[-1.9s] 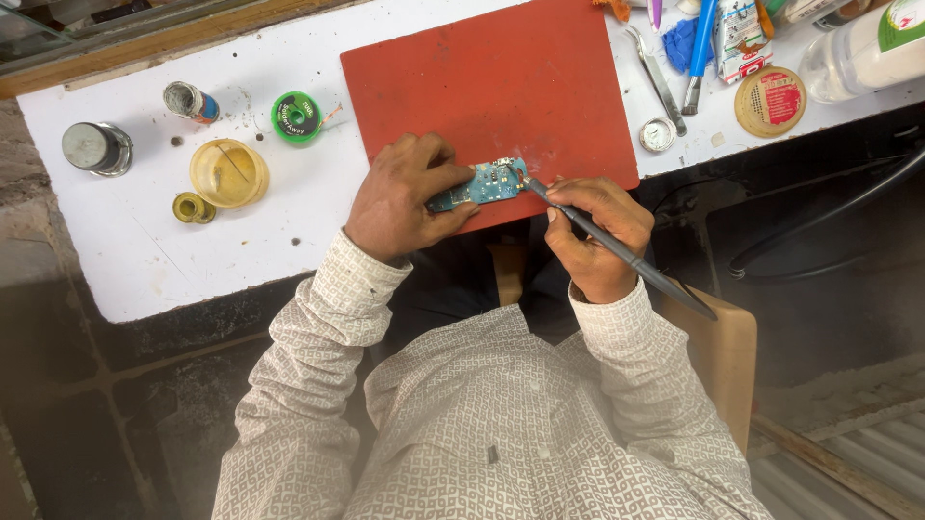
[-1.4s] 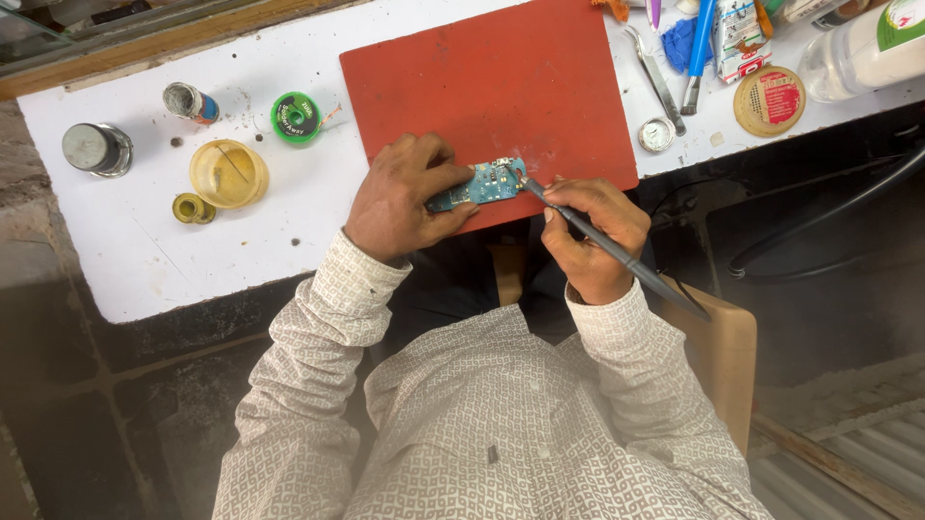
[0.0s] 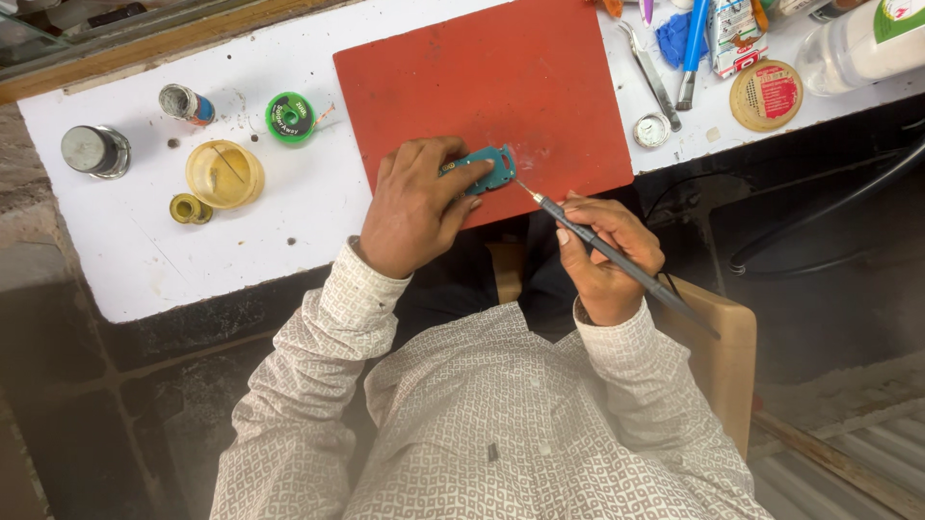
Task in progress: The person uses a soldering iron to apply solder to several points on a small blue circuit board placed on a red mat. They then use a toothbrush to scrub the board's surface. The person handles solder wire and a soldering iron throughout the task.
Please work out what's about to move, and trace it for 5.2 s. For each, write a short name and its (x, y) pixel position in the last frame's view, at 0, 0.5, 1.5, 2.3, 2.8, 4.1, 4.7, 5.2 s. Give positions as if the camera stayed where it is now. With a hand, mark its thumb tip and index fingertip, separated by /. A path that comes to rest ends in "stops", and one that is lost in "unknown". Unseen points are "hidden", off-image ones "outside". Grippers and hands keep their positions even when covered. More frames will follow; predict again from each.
gray soldering iron: (596, 241) (585, 235) (590, 219) stops
right hand: (560, 226)/(569, 214) (546, 217)/(554, 204) (549, 198)/(552, 196) stops

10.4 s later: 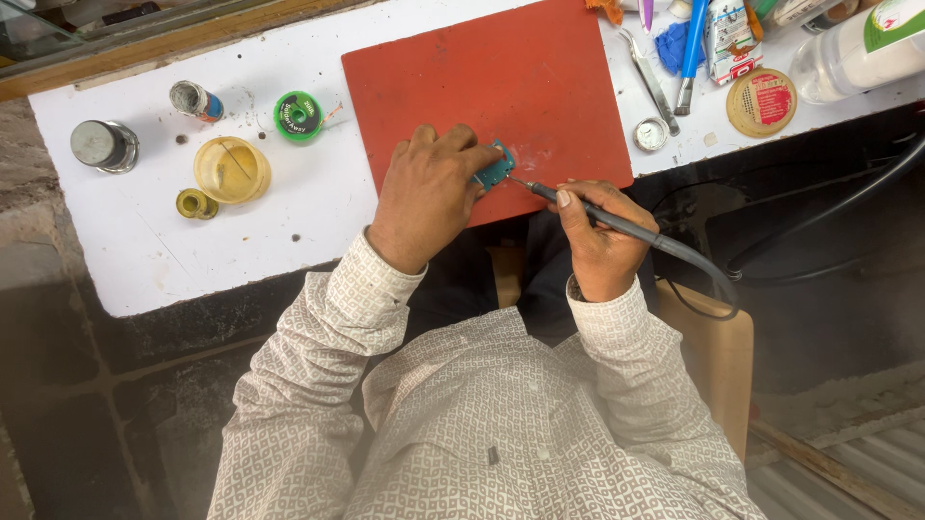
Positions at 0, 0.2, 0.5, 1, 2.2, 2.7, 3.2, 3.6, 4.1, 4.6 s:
small blue circuit board: (487, 173) (488, 173) (488, 173) (487, 173) (487, 172) (484, 172) (480, 155) (480, 174) (477, 179) (479, 171)
gray soldering iron: (601, 214) (603, 214) (599, 213) (597, 213) (598, 213) (619, 207) (629, 207) stops
left hand: (482, 182)/(495, 156) (481, 183)/(495, 156) (481, 184)/(495, 155) (481, 182)/(495, 156) (479, 182)/(494, 156) (477, 186)/(494, 156) (470, 176)/(475, 151) (472, 161)/(481, 157) (471, 164)/(483, 164) (469, 162)/(476, 152)
right hand: (562, 190)/(563, 188) (563, 191)/(563, 187) (561, 190)/(563, 187) (558, 191)/(561, 187) (559, 190)/(562, 188) (592, 184)/(591, 182) (607, 186)/(604, 181) (611, 186)/(609, 181) stops

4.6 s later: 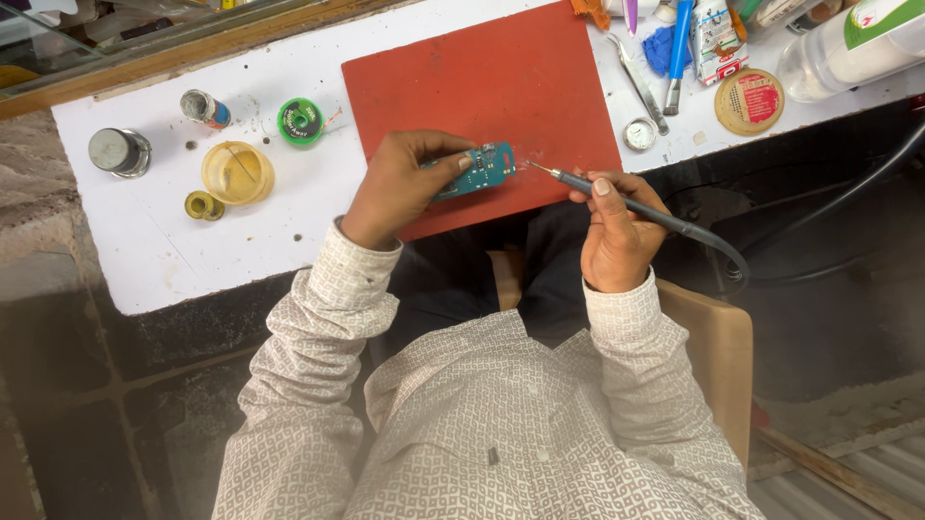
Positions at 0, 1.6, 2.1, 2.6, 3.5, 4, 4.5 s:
small blue circuit board: (474, 170) (454, 166) (451, 166) stops
gray soldering iron: (622, 201) hidden hidden hidden outside hidden hidden
left hand: (464, 161)/(471, 152) (467, 188)/(459, 144) (465, 188)/(457, 148) (467, 184)/(460, 143) (468, 180)/(463, 142) (472, 177)/(464, 138) (465, 178)/(456, 138)
right hand: (600, 180)/(600, 173) outside unknown

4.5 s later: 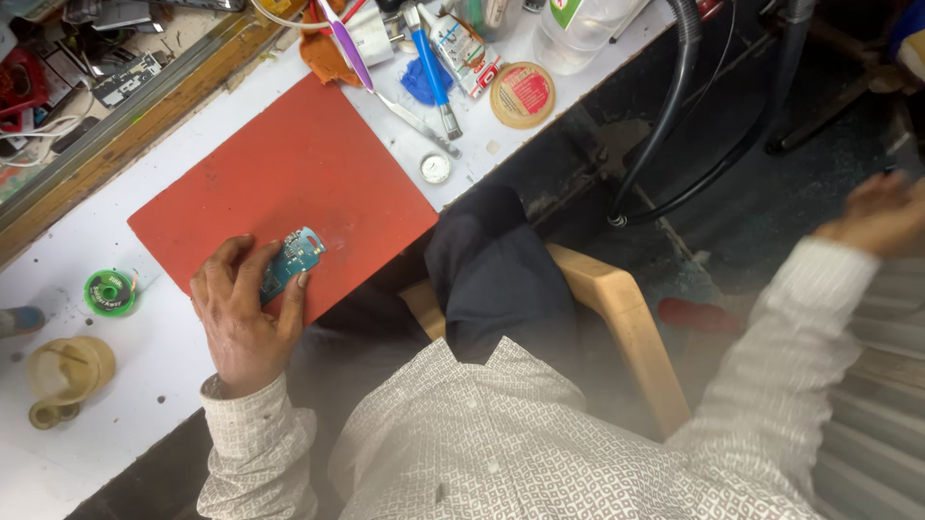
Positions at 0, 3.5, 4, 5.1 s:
left hand: (303, 277)/(272, 248) (596, 251)/(588, 232) (369, 358)/(364, 344) (289, 291)/(261, 272)

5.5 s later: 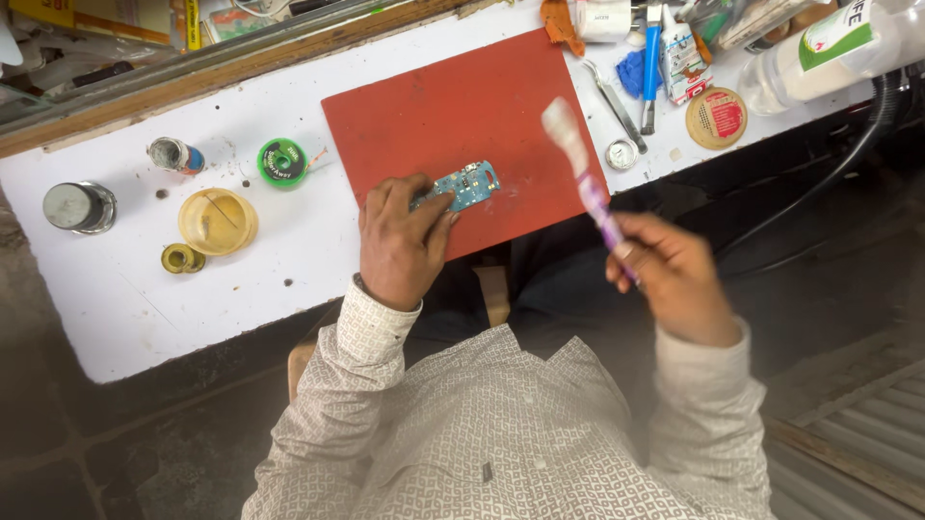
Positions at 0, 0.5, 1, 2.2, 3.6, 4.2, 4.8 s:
purple and white toothbrush: (591, 191) (501, 211) (493, 211) (504, 220) (500, 207) (503, 208) (538, 201)
left hand: (452, 218)/(447, 197) (448, 216)/(449, 198) (446, 216)/(449, 198) (445, 216)/(431, 176) stops
right hand: (623, 243)/(609, 218) (535, 274)/(525, 221) (530, 284)/(522, 225) (528, 276)/(520, 220) (525, 276)/(519, 224) (524, 281)/(520, 225) (572, 239)/(541, 203)

